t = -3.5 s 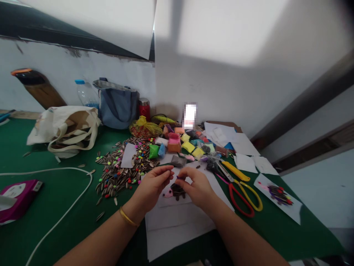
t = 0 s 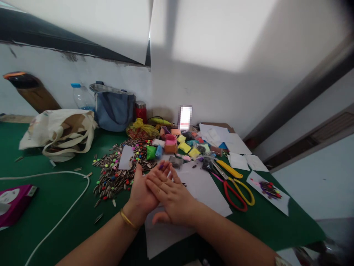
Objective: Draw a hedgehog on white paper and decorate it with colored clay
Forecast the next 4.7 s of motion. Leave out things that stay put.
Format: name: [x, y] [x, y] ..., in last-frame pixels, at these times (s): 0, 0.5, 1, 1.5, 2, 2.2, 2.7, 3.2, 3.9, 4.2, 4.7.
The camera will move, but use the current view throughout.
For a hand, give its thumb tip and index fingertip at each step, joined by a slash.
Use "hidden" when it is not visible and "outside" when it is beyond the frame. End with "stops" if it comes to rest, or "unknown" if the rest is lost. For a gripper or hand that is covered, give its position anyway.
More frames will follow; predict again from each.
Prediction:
small purple clay piece: hidden [155, 190] [186, 174] [183, 184] stops
small purple clay piece: [161, 166] [159, 164] [157, 161] [159, 162] [158, 163] [158, 162] [158, 163] [158, 162] [163, 167] [169, 173] hidden
left hand: [139, 162]/[162, 160] [138, 162]/[161, 159] [139, 160]/[159, 157] [141, 161]/[160, 158] [142, 161]/[160, 158] [142, 161]/[160, 158] [143, 161]/[161, 158] [143, 161]/[161, 158] [162, 168]/[165, 163] [171, 173]/[171, 171] [170, 172]/[185, 182]
right hand: [149, 231]/[146, 185] [158, 193]/[150, 184] [187, 172]/[185, 172] [185, 184]/[183, 184] [185, 186]/[181, 178] [185, 186]/[181, 178] [186, 185]/[182, 179] [185, 186]/[182, 186] [186, 183]/[184, 181] [189, 183]/[184, 179] [181, 192]/[177, 189]

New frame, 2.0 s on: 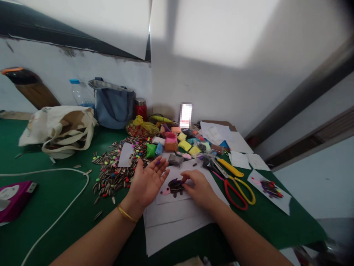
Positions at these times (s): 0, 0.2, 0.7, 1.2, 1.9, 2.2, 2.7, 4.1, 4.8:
small purple clay piece: [158, 160] [157, 160] [158, 160] [158, 160] [162, 165] [169, 171] hidden hidden [184, 180]
left hand: [141, 158]/[160, 156] [141, 158]/[160, 156] [142, 158]/[160, 156] [142, 158]/[160, 156] [161, 165]/[164, 161] [170, 171]/[171, 169] [169, 170]/[185, 180] [149, 164]/[171, 162] [155, 161]/[166, 162]
right hand: [185, 184]/[181, 176] [185, 184]/[180, 177] [186, 183]/[182, 177] [185, 184]/[182, 184] [186, 181]/[184, 179] [188, 181]/[183, 177] [180, 190]/[176, 187] [165, 231]/[156, 192] [185, 183]/[182, 182]

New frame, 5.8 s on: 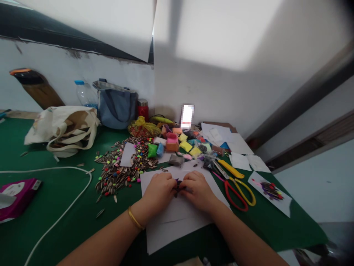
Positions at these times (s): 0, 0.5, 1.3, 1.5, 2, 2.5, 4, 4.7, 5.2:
white card with hedgehog: [177, 193] [177, 193] [177, 193] [179, 187] [184, 189] [184, 193] [182, 190] stops
pale green clay packet: [206, 148] [206, 148] [206, 148] [206, 148] [206, 148] [206, 148] hidden [205, 145] [202, 139]
left hand: [175, 190]/[175, 190] [175, 189]/[174, 190] [161, 180]/[164, 175] [161, 181]/[164, 176] [163, 175]/[165, 173] [160, 167]/[161, 168] [166, 171]/[167, 173] stops
right hand: [180, 190]/[180, 189] [180, 192]/[180, 189] [195, 176]/[191, 172] [192, 179]/[190, 166] [194, 177]/[193, 179] [195, 180]/[193, 181] [217, 139]/[213, 139] [204, 150]/[206, 144] [204, 147]/[206, 130]

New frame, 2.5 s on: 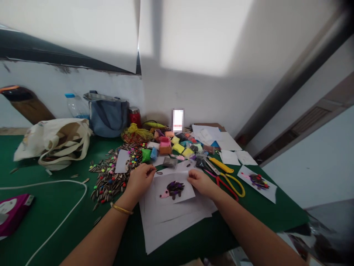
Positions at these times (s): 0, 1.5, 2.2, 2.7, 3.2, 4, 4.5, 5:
white card with hedgehog: [174, 189] [168, 185] stops
pale green clay packet: [197, 148] hidden [197, 146] [192, 140] [169, 172] stops
left hand: [155, 170]/[156, 171] [160, 174]/[161, 176] [161, 175]/[162, 176] [162, 174]/[163, 174] [160, 171]/[163, 172] [171, 179]/[165, 187] stops
right hand: [188, 179]/[187, 181] [206, 139]/[203, 140] [196, 150]/[198, 145] [194, 147]/[195, 132] [168, 182]/[163, 161] [164, 188]/[171, 185] [171, 180]/[174, 186] [171, 180]/[174, 187]

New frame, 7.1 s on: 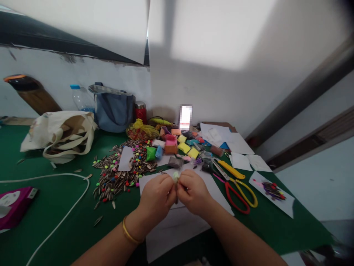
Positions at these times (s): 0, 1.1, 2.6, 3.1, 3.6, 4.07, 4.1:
left hand: [174, 185]/[171, 195] [173, 183]/[170, 193] [171, 179]/[170, 186] [172, 179]/[169, 188] [176, 186]/[175, 195] [178, 186]/[177, 199] [178, 186]/[177, 199]
right hand: [178, 185]/[185, 192] [177, 183]/[181, 191] [172, 199]/[172, 168] [173, 188]/[178, 176] [175, 192]/[178, 195] [176, 190]/[181, 199] [176, 190]/[182, 198]

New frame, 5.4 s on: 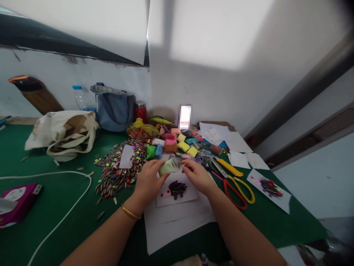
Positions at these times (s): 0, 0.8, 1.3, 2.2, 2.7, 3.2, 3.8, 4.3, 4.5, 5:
white card with hedgehog: [176, 190] [181, 188] [231, 185] hidden hidden [277, 174] [260, 167] [265, 170] stops
pale green clay packet: [168, 168] [164, 165] [171, 169] [173, 172] [174, 173] [176, 174] [185, 194] [163, 167] stops
left hand: [168, 173]/[166, 163] [164, 169]/[162, 162] [171, 174]/[168, 165] [173, 177]/[171, 168] [174, 178]/[173, 169] [175, 180]/[175, 171] [182, 198]/[189, 189] [163, 170]/[162, 164] [162, 173]/[163, 166] [166, 173]/[169, 167]
right hand: [185, 168]/[180, 166] [195, 174]/[193, 175] [241, 182]/[243, 182] unknown

